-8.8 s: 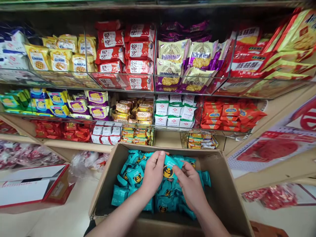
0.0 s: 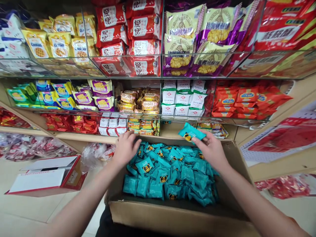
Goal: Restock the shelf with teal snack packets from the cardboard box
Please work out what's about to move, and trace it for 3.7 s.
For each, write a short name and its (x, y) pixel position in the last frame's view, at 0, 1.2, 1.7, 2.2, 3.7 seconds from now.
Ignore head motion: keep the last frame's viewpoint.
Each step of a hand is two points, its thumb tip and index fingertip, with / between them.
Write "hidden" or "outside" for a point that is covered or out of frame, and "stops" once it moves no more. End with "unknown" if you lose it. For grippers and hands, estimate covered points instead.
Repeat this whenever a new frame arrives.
teal snack packet: (191, 134) hidden hidden hidden (170, 126)
left hand: (142, 140)/(142, 137) (139, 136)/(139, 137) (139, 136)/(139, 137) (139, 136)/(138, 137) (170, 165)/(164, 178)

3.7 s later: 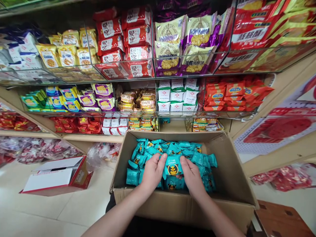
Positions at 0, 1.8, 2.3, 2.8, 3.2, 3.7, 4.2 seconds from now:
teal snack packet: (173, 166) hidden hidden hidden hidden (160, 120) (160, 120)
teal snack packet: hidden hidden hidden hidden hidden (164, 147) (168, 155)
left hand: (166, 155)/(160, 166) (139, 134)/(135, 135) (139, 134)/(135, 135) (138, 134)/(135, 135) (136, 132)/(134, 132) (157, 145)/(157, 143) (159, 140)/(158, 153)

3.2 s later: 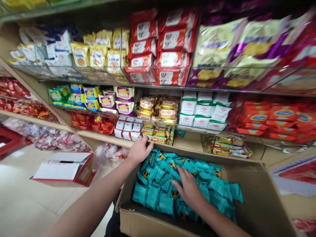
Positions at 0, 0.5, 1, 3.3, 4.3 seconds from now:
teal snack packet: hidden (192, 172) (202, 190) hidden (188, 136)
left hand: (152, 142)/(149, 140) (181, 167)/(178, 162) (189, 164)/(184, 179) (161, 135)/(156, 140) (191, 187)/(189, 179)
right hand: (175, 180)/(175, 170) (197, 168)/(191, 164) (213, 176)/(210, 182) (180, 138)/(181, 137) (189, 190)/(189, 183)

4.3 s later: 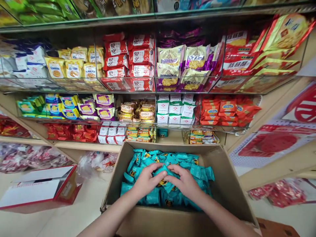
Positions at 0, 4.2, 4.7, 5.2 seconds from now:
left hand: (166, 173)/(166, 168) (135, 143)/(133, 145) stops

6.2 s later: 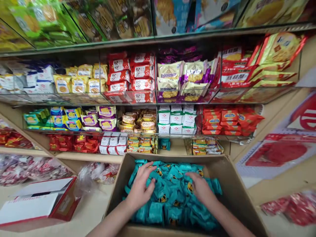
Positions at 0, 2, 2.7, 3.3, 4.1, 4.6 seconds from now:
left hand: (149, 177)/(154, 166) (141, 151)/(140, 157) (141, 151)/(140, 157) (141, 151)/(140, 157) (140, 152)/(141, 151) (177, 183)/(177, 186)

